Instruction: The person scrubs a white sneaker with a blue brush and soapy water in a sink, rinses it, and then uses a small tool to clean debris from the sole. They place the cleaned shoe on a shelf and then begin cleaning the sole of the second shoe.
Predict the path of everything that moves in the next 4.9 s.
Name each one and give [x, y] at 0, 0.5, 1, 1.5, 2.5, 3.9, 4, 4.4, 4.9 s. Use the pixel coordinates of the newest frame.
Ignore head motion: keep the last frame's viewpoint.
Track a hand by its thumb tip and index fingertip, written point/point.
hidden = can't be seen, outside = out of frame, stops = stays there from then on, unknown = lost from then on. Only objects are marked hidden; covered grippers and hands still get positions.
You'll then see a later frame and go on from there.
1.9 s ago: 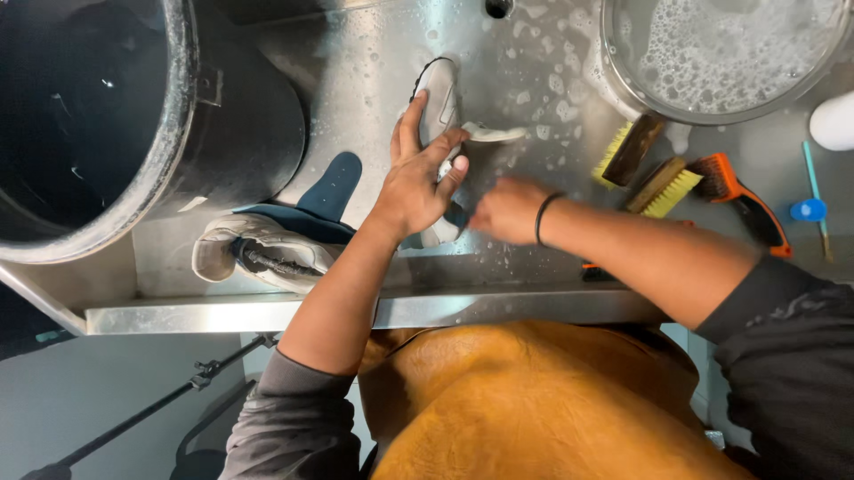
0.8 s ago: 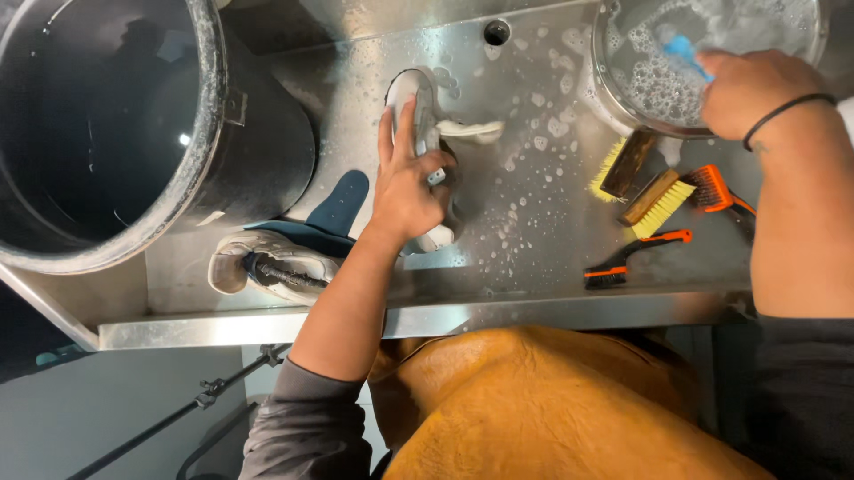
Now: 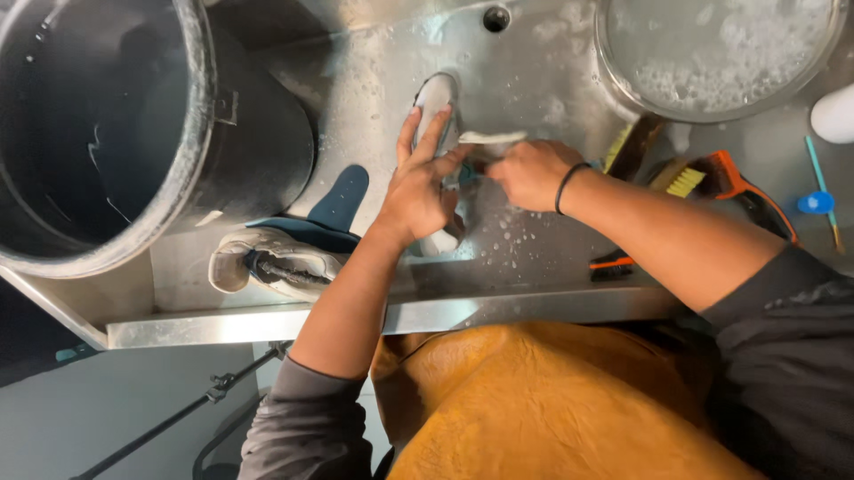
blue scrub brush: [468, 172] [471, 189] [521, 131] [685, 43] [491, 179] [696, 46] [676, 45] [511, 186] [522, 190]
white sneaker: [440, 163] [439, 161] [422, 156] [423, 158] [444, 166] [441, 161] [441, 162] [448, 168] [460, 176]
left hand: [450, 201]/[474, 151] [439, 198]/[474, 154] [430, 187]/[449, 133] [431, 178]/[443, 139] [454, 187]/[477, 141] [440, 175]/[464, 130] [438, 178]/[465, 129] [454, 189]/[481, 141] [468, 196]/[496, 145]
right hand: [503, 189]/[490, 193] [507, 201]/[506, 211] [564, 156]/[540, 159] [731, 96]/[712, 72] [528, 178]/[518, 183] [734, 89]/[722, 62] [722, 95]/[709, 65] [548, 196]/[538, 187] [565, 201]/[562, 197]

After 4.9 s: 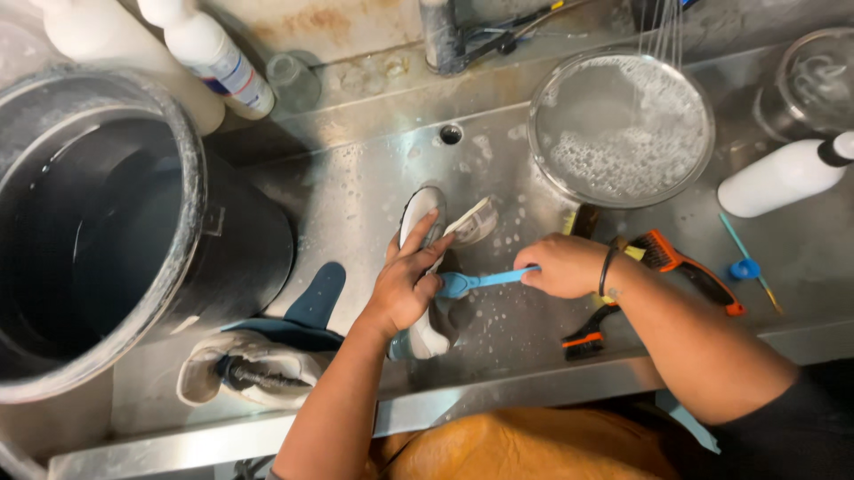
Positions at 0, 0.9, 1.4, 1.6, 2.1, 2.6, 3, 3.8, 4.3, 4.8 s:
blue scrub brush: [486, 280] [481, 285] [485, 282] [485, 284] [480, 284] [482, 283] [517, 248] [455, 292] [447, 248] [463, 289]
white sneaker: [427, 272] [427, 274] [428, 273] [427, 278] [424, 274] [424, 271] [420, 269] [411, 265] [421, 263] [425, 268]
left hand: [436, 289]/[457, 242] [435, 293]/[453, 246] [437, 290]/[456, 243] [439, 290]/[458, 242] [436, 294]/[454, 246] [437, 293]/[454, 245] [428, 289]/[447, 240] [425, 275]/[435, 227] [432, 272]/[439, 227] [437, 277]/[454, 232]
right hand: [525, 288]/[523, 284] [522, 295]/[519, 289] [522, 292]/[520, 287] [523, 291]/[521, 287] [519, 294]/[518, 287] [520, 292]/[519, 285] [565, 251]/[548, 245] [503, 312]/[477, 292] [467, 285]/[470, 281] [489, 296]/[486, 306]

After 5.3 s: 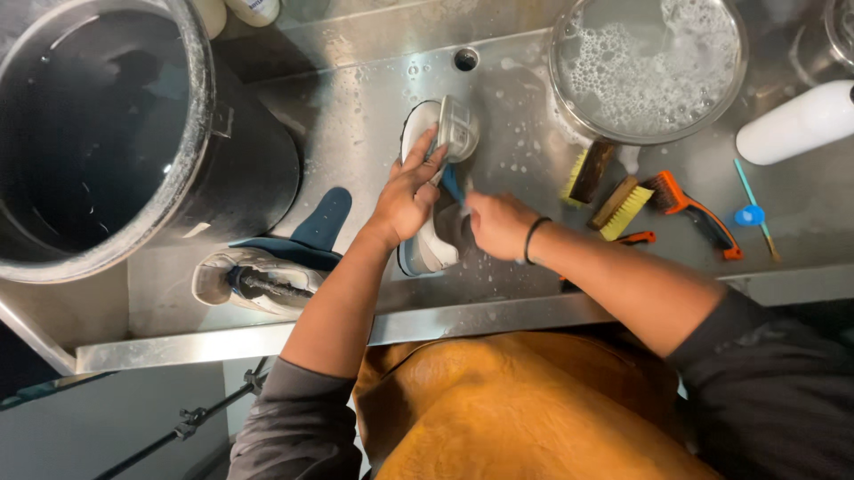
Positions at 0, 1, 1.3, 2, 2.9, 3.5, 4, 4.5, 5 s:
blue scrub brush: [454, 188] [458, 189] [465, 185] [460, 197] [481, 199] [455, 209] [467, 181] [454, 191] [466, 197]
left hand: [435, 196]/[449, 153] [435, 202]/[452, 158] [441, 206]/[459, 158] [439, 197]/[459, 154] [437, 203]/[464, 168] [430, 200]/[454, 164] [437, 206]/[458, 167] [431, 200]/[451, 160] [437, 202]/[457, 164]
right hand: [477, 220]/[472, 220] [478, 215]/[474, 217] [486, 209]/[484, 214] [482, 223]/[474, 231] [520, 220]/[500, 217] [485, 229]/[490, 248] [491, 195]/[491, 206] [477, 229]/[475, 235] [501, 211]/[503, 227]

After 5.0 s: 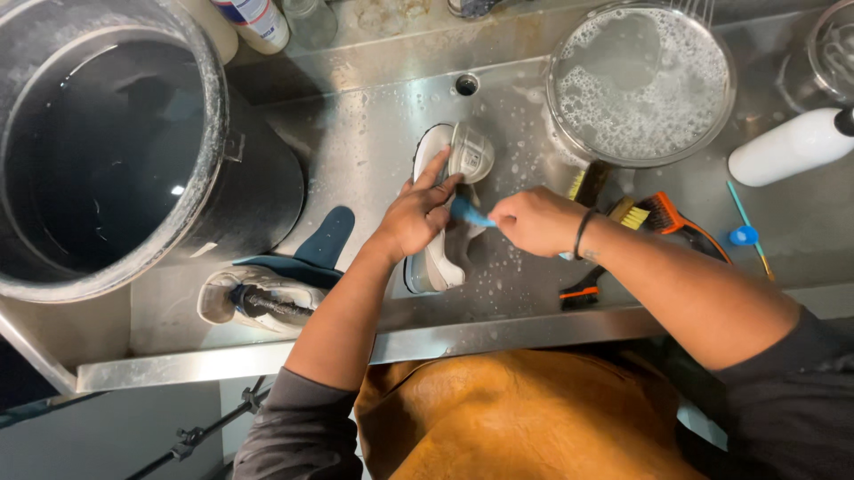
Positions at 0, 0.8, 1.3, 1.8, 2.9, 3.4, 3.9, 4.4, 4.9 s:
blue scrub brush: [472, 216] [482, 213] [511, 231] [551, 161] [493, 230] [606, 127] [502, 223] [471, 202] [472, 225]
left hand: [444, 220]/[464, 184] [457, 229]/[475, 191] [454, 227]/[474, 185] [442, 222]/[467, 184] [459, 233]/[476, 192] [440, 223]/[470, 185] [461, 246]/[469, 180] [448, 234]/[470, 179] [442, 236]/[469, 181]
right hand: [507, 231]/[508, 247] [503, 242]/[508, 251] [552, 240]/[549, 250] [605, 198]/[578, 183] [524, 239]/[526, 251] [658, 157]/[635, 149] [540, 238]/[526, 238] [491, 231]/[487, 232] [500, 236]/[496, 248]

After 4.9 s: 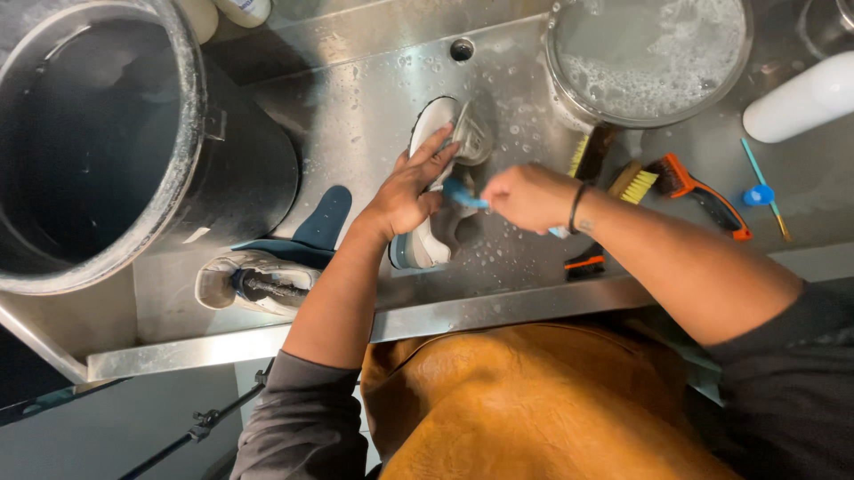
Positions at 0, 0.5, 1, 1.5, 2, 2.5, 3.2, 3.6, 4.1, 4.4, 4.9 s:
blue scrub brush: [468, 199] [464, 191] [611, 79] [472, 209] [483, 199] [457, 240] [482, 208] [517, 180] [558, 118] [482, 211] [469, 244]
white sneaker: [431, 184] [438, 181] [431, 182] [437, 184] [439, 193] [442, 198] [437, 194] [430, 190] stops
left hand: [437, 211]/[463, 152] [435, 206]/[460, 146] [431, 208]/[458, 147] [442, 210]/[467, 148] [447, 224]/[465, 167] [449, 231]/[471, 174] [441, 224]/[460, 165] [438, 219]/[456, 156] [430, 212]/[438, 147] [437, 215]/[447, 149] [434, 213]/[446, 148]
right hand: [498, 208]/[494, 221] [495, 223]/[494, 234] [641, 100]/[622, 103] [503, 224]/[490, 223] [512, 192]/[500, 195] [478, 238]/[471, 239] [509, 204]/[504, 206] [557, 181]/[551, 185] [611, 115]/[643, 152] [506, 210]/[525, 217] [492, 231]/[507, 236]

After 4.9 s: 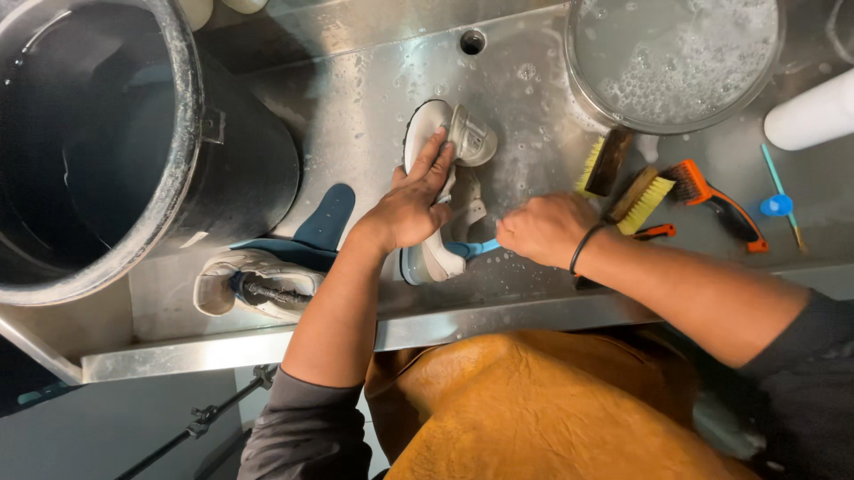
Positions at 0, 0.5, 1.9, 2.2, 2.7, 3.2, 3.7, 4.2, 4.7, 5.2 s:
blue scrub brush: [478, 248] [646, 69] [497, 174] [652, 60] [475, 177] [475, 221] [464, 173] [469, 218] [469, 165] [462, 182]
right hand: [502, 235]/[517, 240] [699, 62]/[709, 82] [537, 156]/[546, 175] [699, 59]/[726, 69] [510, 206]/[488, 193] [509, 232]/[506, 243] [487, 200]/[481, 203] [507, 225]/[510, 243] [489, 188]/[489, 194] [498, 204]/[497, 203]

